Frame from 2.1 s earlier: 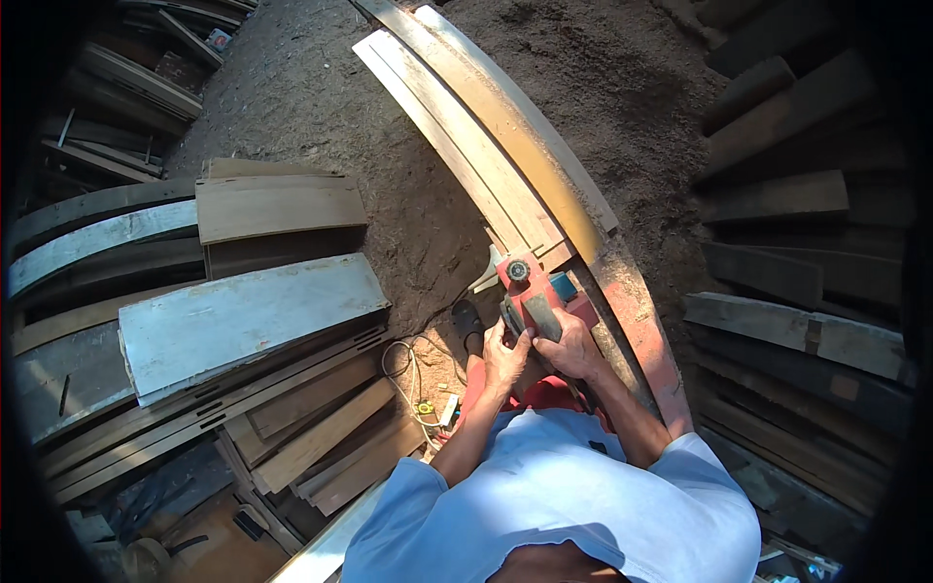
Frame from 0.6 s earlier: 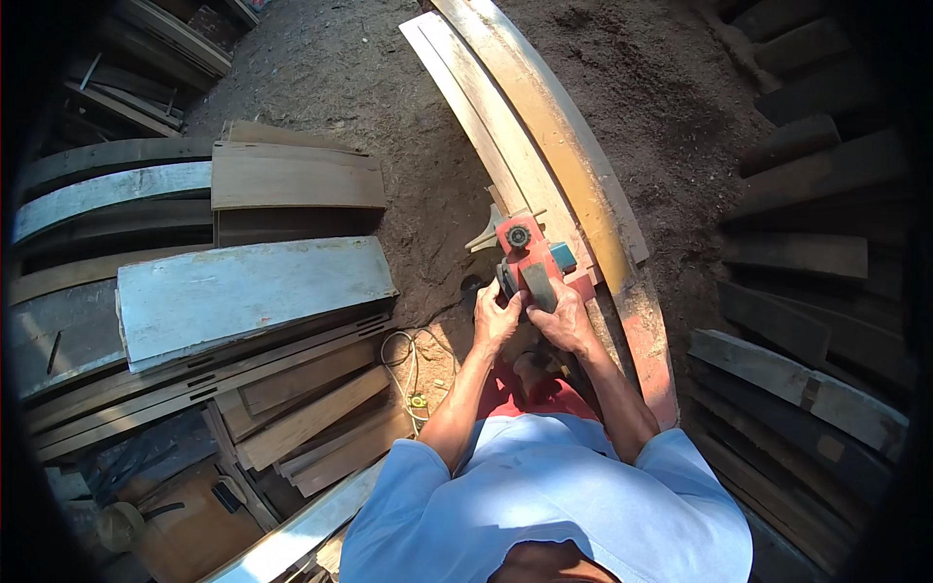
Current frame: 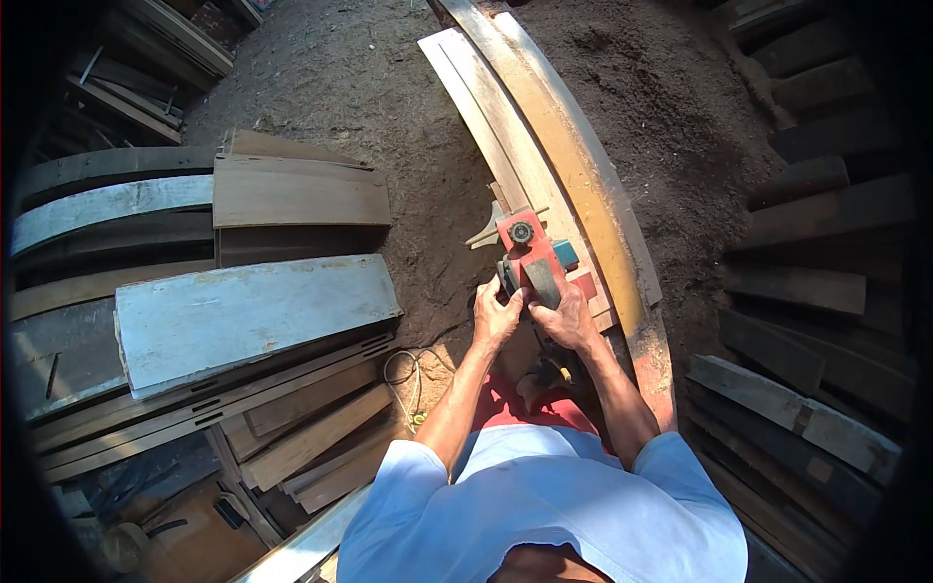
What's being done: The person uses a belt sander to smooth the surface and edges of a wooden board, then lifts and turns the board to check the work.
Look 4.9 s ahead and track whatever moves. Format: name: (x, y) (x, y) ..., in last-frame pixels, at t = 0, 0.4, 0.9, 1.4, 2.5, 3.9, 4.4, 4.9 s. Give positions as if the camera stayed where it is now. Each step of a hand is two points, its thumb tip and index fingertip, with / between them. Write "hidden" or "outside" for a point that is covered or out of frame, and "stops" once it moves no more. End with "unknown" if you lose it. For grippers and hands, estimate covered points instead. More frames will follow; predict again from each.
red electric planer/sander: (534, 257) (522, 232) (503, 195) (484, 151) (439, 76) (469, 212) (549, 372) (547, 418)
left hand: (523, 289)/(510, 275) (515, 266)/(501, 251) (496, 230)/(487, 220) (473, 179)/(469, 176) (430, 100)/(428, 102) (462, 153)/(452, 115) (582, 263)/(611, 232) (576, 259)/(604, 221)
right hand: (538, 306)/(536, 279) (525, 278)/(527, 257) (502, 238)/(507, 221) (479, 183)/(487, 172) (427, 89)/(438, 83) (470, 244)/(482, 234) (538, 372)/(542, 379) (563, 410)/(561, 411)

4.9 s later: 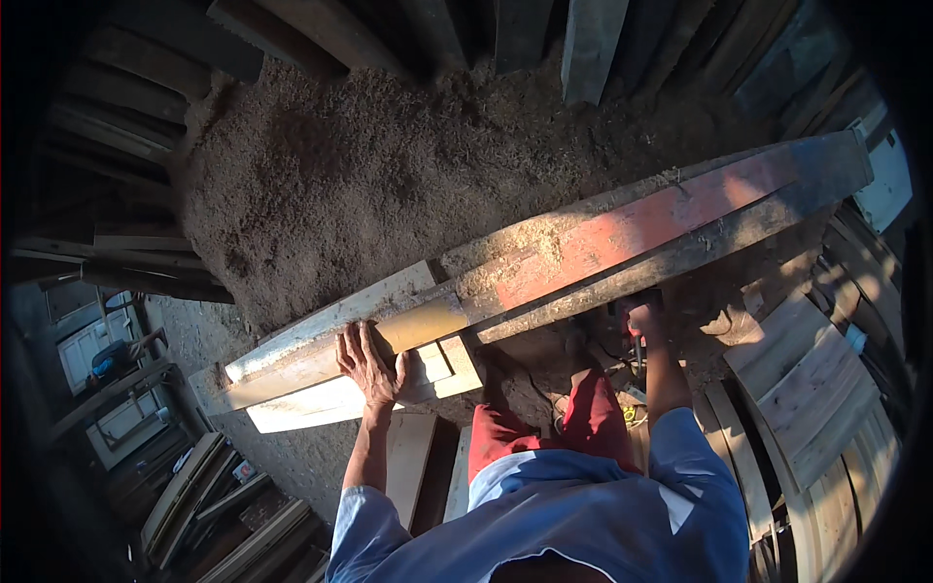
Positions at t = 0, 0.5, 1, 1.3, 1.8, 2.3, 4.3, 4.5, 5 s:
red electric planer/sander: (636, 315) hidden hidden hidden (627, 278) stops
light wooden panel board: (350, 376) (350, 376) (350, 376) (350, 376) (350, 376) (350, 376) (316, 337) (309, 339) (307, 353)
left hand: (405, 350)/(363, 322) (405, 355)/(359, 327) (403, 355)/(356, 328) (406, 352)/(362, 324) (418, 333)/(375, 306) (424, 321)/(389, 293) (282, 404)/(295, 403) (345, 436)/(357, 431) (325, 429)/(334, 428)
right hand: (628, 295)/(631, 296) (647, 294)/(649, 299) (643, 307)/(646, 313) (611, 313)/(617, 317) (498, 275)/(509, 237) (534, 292)/(521, 239) (438, 319)/(442, 332) (426, 337)/(434, 348) (412, 374)/(421, 375)

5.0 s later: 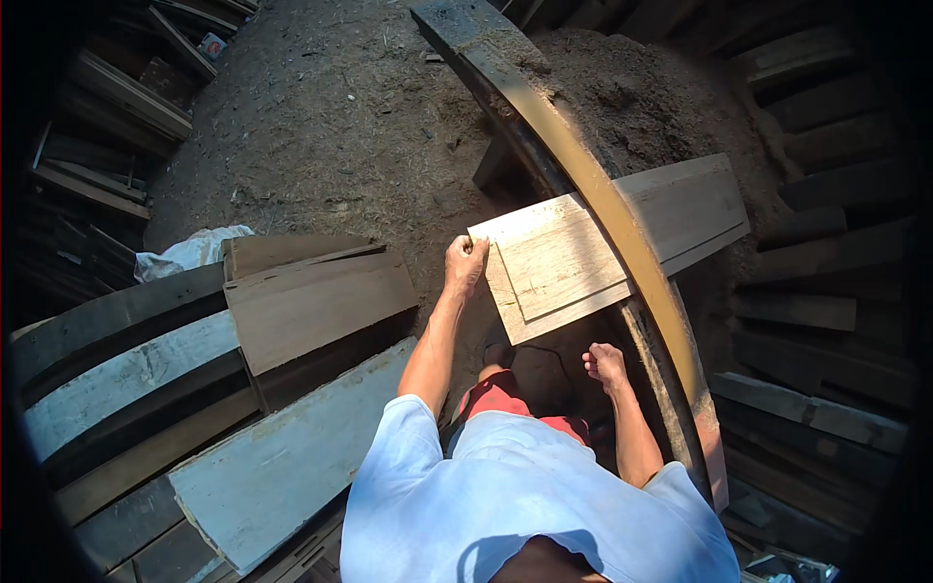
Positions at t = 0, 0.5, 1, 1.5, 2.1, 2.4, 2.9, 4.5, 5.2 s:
light wooden panel board: (612, 240) (616, 244) (607, 242) (580, 152) (575, 133) (575, 136) (562, 144) (556, 126) (556, 126)
left hand: (480, 237)/(477, 245) (460, 275)/(476, 277) (500, 291)/(484, 293) (459, 200)/(447, 211) (454, 193)/(451, 202) (447, 189)/(446, 199) (483, 223)/(482, 214) (521, 277)/(523, 276) (504, 260)/(475, 251)
right hand: (590, 343)/(587, 349) (640, 296)/(637, 297) (668, 257)/(674, 266) (635, 165)/(639, 185) (644, 295)/(670, 279) (641, 303)/(671, 288) (652, 301)/(681, 287) (658, 320)/(682, 307) (644, 310)/(672, 302)

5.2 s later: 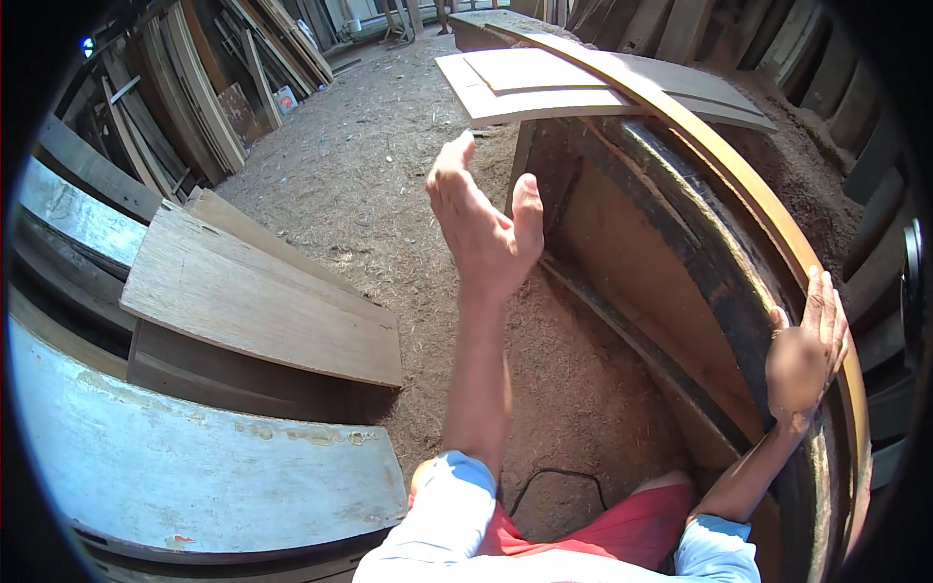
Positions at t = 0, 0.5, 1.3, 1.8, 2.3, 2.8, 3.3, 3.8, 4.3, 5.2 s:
red electric planer/sander: outside outside outside outside outside outside outside (720, 521) (741, 316) (385, 32)
light wooden panel board: (598, 83) (598, 83) (618, 71) (633, 74) (623, 69) (618, 69) (568, 82) (634, 79) (617, 87) (617, 87)
left hand: (525, 177)/(471, 143) (501, 136)/(469, 104) (508, 114)/(482, 92) (496, 111)/(473, 90) (475, 95)/(445, 71) (496, 109)/(471, 87) (481, 119)/(474, 103) (480, 153)/(477, 125) (533, 150)/(485, 118) (388, 291)/(386, 323)
right hand: (780, 307)/(820, 268) (782, 309)/(821, 269) (707, 450)/(717, 424) (672, 556)/(684, 557) (649, 562)/(665, 562) outside (678, 582)/outside (673, 533)/(676, 543) (644, 456)/(639, 442) (367, 191)/(405, 219)

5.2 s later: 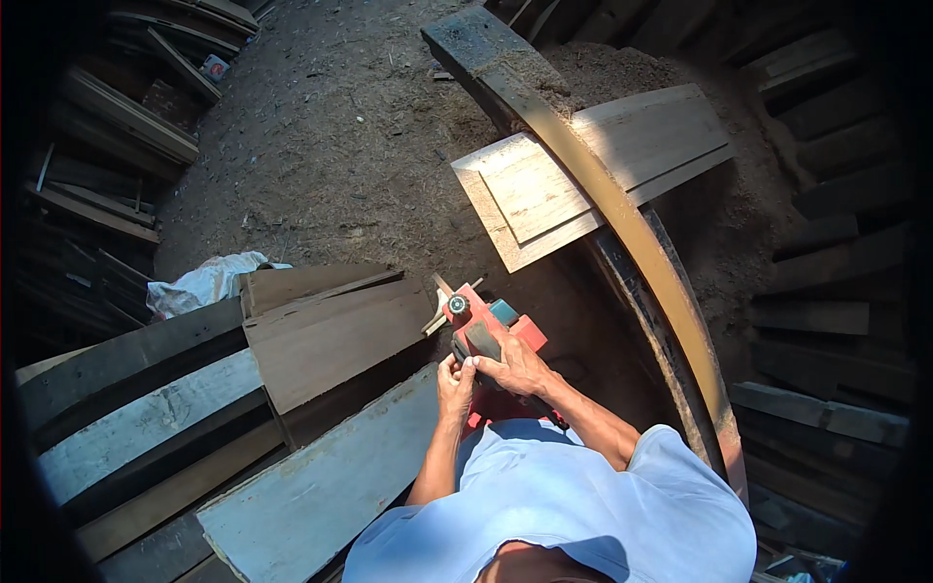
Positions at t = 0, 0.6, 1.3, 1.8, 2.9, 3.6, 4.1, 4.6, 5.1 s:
red electric planer/sander: (484, 328) (509, 279) (491, 246) (474, 218) (439, 148) (418, 266) (441, 271) (495, 268) (472, 214)
left hand: (472, 358)/(460, 353) (503, 316)/(475, 294) (488, 283)/(466, 267) (470, 256)/(450, 241) (433, 181)/(430, 177) (406, 296)/(407, 295) (427, 310)/(416, 298) (486, 308)/(463, 290) (464, 255)/(445, 240)
right hand: (478, 361)/(484, 346) (502, 323)/(511, 307) (490, 293)/(496, 273) (471, 264)/(480, 247) (427, 182)/(443, 172) (407, 293)/(415, 280) (429, 312)/(440, 298) (487, 315)/(497, 297) (464, 262)/(471, 245)

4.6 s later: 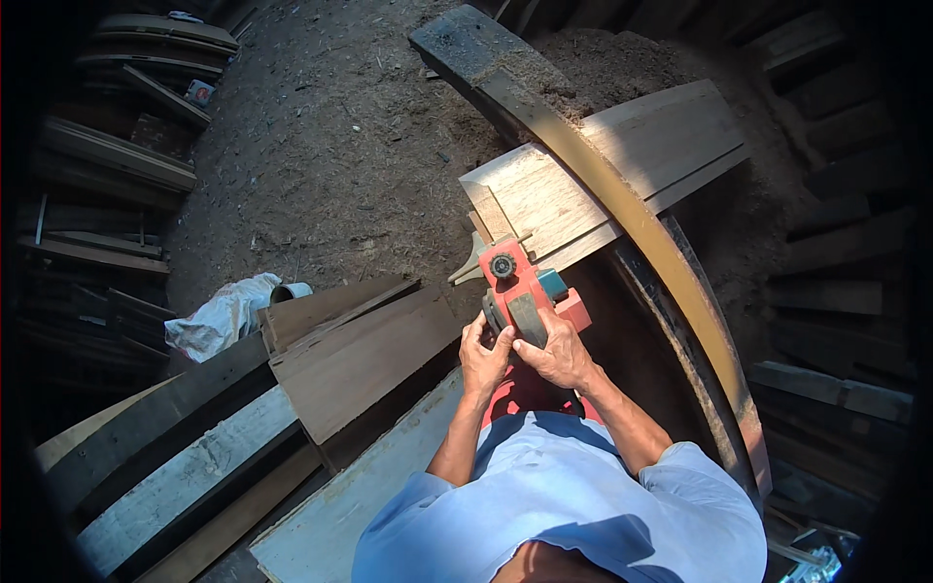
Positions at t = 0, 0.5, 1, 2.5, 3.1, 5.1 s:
red electric planer/sander: (522, 293) (496, 242) (465, 187) (491, 306) (565, 353) (509, 314)
left hand: (514, 328)/(489, 309) (489, 277)/(467, 261) (452, 223)/(439, 212) (470, 223)/(449, 218) (540, 265)/(541, 261) (535, 250)/(534, 243)
right hand: (518, 343)/(526, 322) (490, 291)/(496, 270) (451, 225)/(466, 214) (471, 336)/(487, 323) (563, 354)/(574, 363) (518, 342)/(522, 334)

